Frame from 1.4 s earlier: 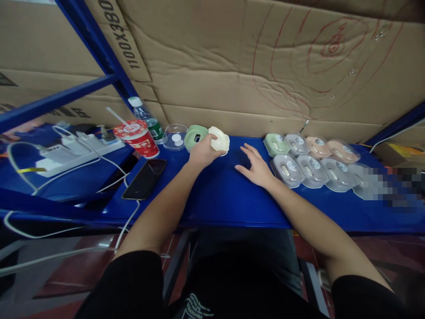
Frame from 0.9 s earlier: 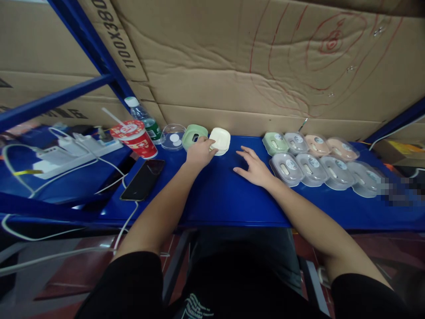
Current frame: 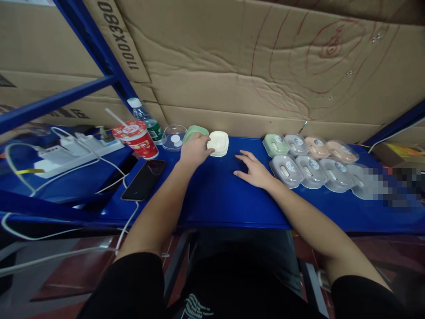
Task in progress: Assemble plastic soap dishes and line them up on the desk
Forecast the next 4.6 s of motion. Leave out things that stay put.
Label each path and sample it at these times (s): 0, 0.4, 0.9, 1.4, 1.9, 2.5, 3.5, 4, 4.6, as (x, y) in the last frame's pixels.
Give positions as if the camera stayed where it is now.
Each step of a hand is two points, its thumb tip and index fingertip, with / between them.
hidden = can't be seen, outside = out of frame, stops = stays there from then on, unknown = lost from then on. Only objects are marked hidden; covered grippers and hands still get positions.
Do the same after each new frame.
clear soap dish lid: (287, 169) (287, 169) (287, 169) (287, 169) (287, 169) (287, 169) (262, 165) (252, 164) (248, 136)
grey soap dish shell: (287, 174) (287, 174) (287, 174) (287, 174) (287, 174) (287, 174) (264, 172) (252, 173) (251, 173)
left hand: (212, 151)/(210, 142) (200, 150)/(198, 150) (201, 146)/(199, 147) (202, 145)/(200, 145) (202, 149)/(198, 147) (202, 149)/(199, 144) (201, 148)/(199, 145) (228, 151)/(224, 142) (228, 150)/(232, 150)
right hand: (234, 173)/(234, 156) (234, 174)/(233, 157) (234, 174)/(233, 158) (234, 174)/(233, 159) (234, 174)/(233, 159) (242, 166)/(244, 152) (251, 167)/(253, 150) (247, 172)/(248, 146) (250, 154)/(277, 123)

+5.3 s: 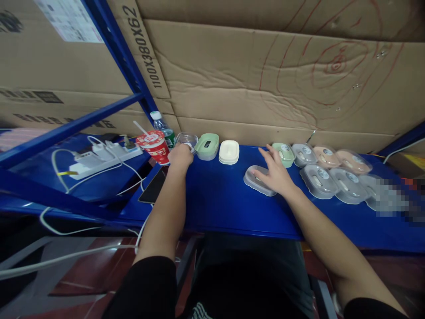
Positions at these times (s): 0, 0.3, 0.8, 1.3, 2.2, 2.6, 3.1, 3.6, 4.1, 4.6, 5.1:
grey soap dish shell: (258, 180) (257, 178) (253, 160) (264, 147) (209, 143) (209, 142) stops
cream soap dish tray: hidden hidden (258, 181) (258, 181) (255, 175) (254, 173) (254, 173) (253, 173) (252, 171) stops
left hand: (189, 155)/(191, 150) (205, 145)/(206, 136) (250, 177)/(247, 151) (247, 169)/(250, 169) (206, 149)/(206, 147) (211, 150)/(206, 147) (213, 152)/(203, 141) (214, 150)/(194, 136) (216, 152)/(197, 140) (216, 154)/(198, 135) (216, 149)/(200, 137)
right hand: (251, 170)/(258, 148) (251, 189)/(252, 166) (249, 176)/(257, 147) (261, 164)/(256, 150) unknown

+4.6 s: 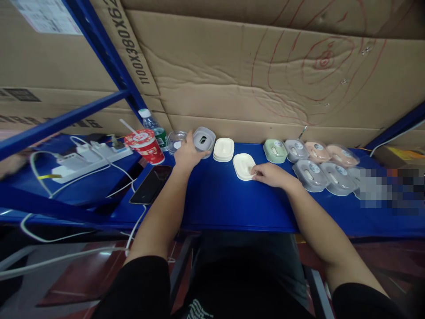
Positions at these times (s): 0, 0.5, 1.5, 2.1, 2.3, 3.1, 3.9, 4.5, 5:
cream soap dish tray: (244, 167) (244, 166) (244, 165) (243, 145) (229, 144) (225, 145) stops
clear soap dish lid: (276, 149) (276, 149) (276, 149) (276, 149) (276, 149) (271, 148) (262, 147) (207, 124) (178, 139)
green soap dish shell: (276, 152) (276, 152) (276, 152) (276, 152) (276, 152) (270, 153) (261, 159) stops
left hand: (209, 152)/(190, 134) (209, 148)/(192, 135) (208, 147)/(192, 139) (209, 151)/(191, 139) (209, 151)/(191, 139) (221, 149)/(215, 137) (231, 160)/(230, 146) (195, 131)/(193, 127) (176, 132)/(169, 132)
right hand: (254, 178)/(252, 177) (254, 178)/(252, 177) (254, 178)/(251, 175) (247, 159)/(246, 158) (235, 156)/(234, 155) (264, 158)/(268, 144) (258, 157)/(261, 144) (264, 146)/(259, 149) (261, 148)/(260, 151)

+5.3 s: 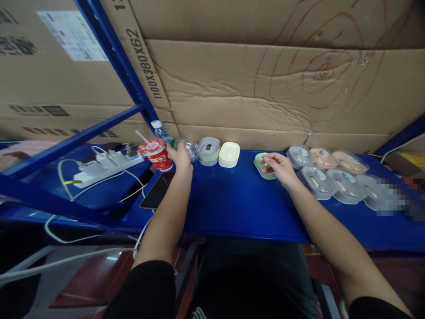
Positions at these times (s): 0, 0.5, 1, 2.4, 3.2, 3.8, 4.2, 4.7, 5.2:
green soap dish shell: (265, 166) (265, 166) (265, 163) (269, 146) (265, 148) (259, 150) (254, 154) (200, 141) (208, 145)
cream soap dish tray: hidden hidden hidden (214, 128) (231, 147) (229, 150) stops
left hand: (182, 141)/(169, 142) (185, 137)/(177, 138) (206, 142)/(198, 134) (220, 152)/(220, 150) (231, 159)/(234, 156) (244, 166)/(241, 157) (251, 173)/(247, 165) (208, 147)/(208, 141) (216, 150)/(207, 139)
right hand: (263, 157)/(263, 159) (266, 160)/(266, 157) (260, 175)/(266, 159) (270, 155)/(272, 145) (264, 159)/(268, 148) (258, 166)/(264, 147) (246, 176)/(260, 148) (251, 172)/(260, 149) (258, 165)/(267, 144)

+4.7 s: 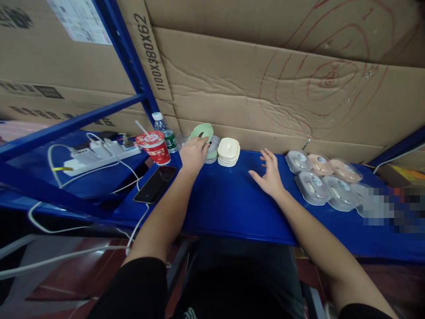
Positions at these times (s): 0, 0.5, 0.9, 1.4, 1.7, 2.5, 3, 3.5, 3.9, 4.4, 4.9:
green soap dish shell: (201, 136) (208, 141) stops
clear soap dish lid: (297, 160) (297, 160) (298, 159) (274, 163) (270, 160) (201, 119) (186, 143) stops
grey soap dish shell: (297, 164) (297, 164) (298, 163) (274, 168) (270, 169) (271, 164) (271, 164) (270, 166) (261, 159) (262, 160) (210, 137)
left hand: (208, 144)/(208, 138) (215, 148)/(207, 135) (214, 147)/(197, 131) (216, 148)/(199, 133) (215, 144)/(196, 130) (186, 132)/(188, 131) (174, 132)/(170, 132) (227, 154)/(227, 154) (241, 169)/(242, 161) (247, 177)/(244, 165) (215, 145)/(201, 135)
right hand: (250, 172)/(260, 149) (257, 166)/(267, 146) (272, 168)/(281, 157) (267, 166)/(276, 156) (266, 165)/(270, 153) (275, 152)/(253, 160) (259, 164)/(251, 164) (264, 175)/(271, 157) (269, 160)/(267, 159) (289, 150)/(273, 150) (274, 177)/(264, 173)

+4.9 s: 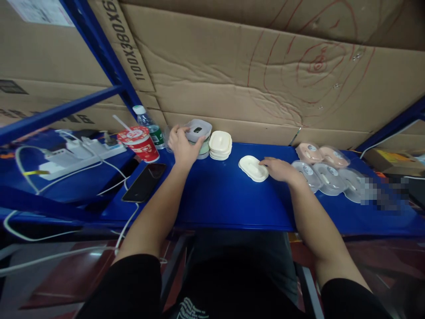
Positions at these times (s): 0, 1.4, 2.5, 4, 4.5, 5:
cream soap dish tray: (253, 168) (239, 141) (219, 139) stops
clear soap dish lid: (307, 175) (307, 175) (302, 172) (249, 144) (174, 127) (177, 137)
grey soap dish shell: (309, 178) (309, 178) (303, 177) (242, 174) (242, 174) (238, 175)
left hand: (204, 139)/(189, 129) (206, 141)/(190, 125) (213, 142)/(198, 127) (236, 163)/(232, 161) (180, 133)/(177, 130) (170, 131)/(171, 128)
right hand: (266, 168)/(256, 165) (242, 154)/(241, 153) (267, 158)/(277, 148) (248, 145)/(257, 124) (258, 143)/(265, 127) (235, 175)/(235, 156)

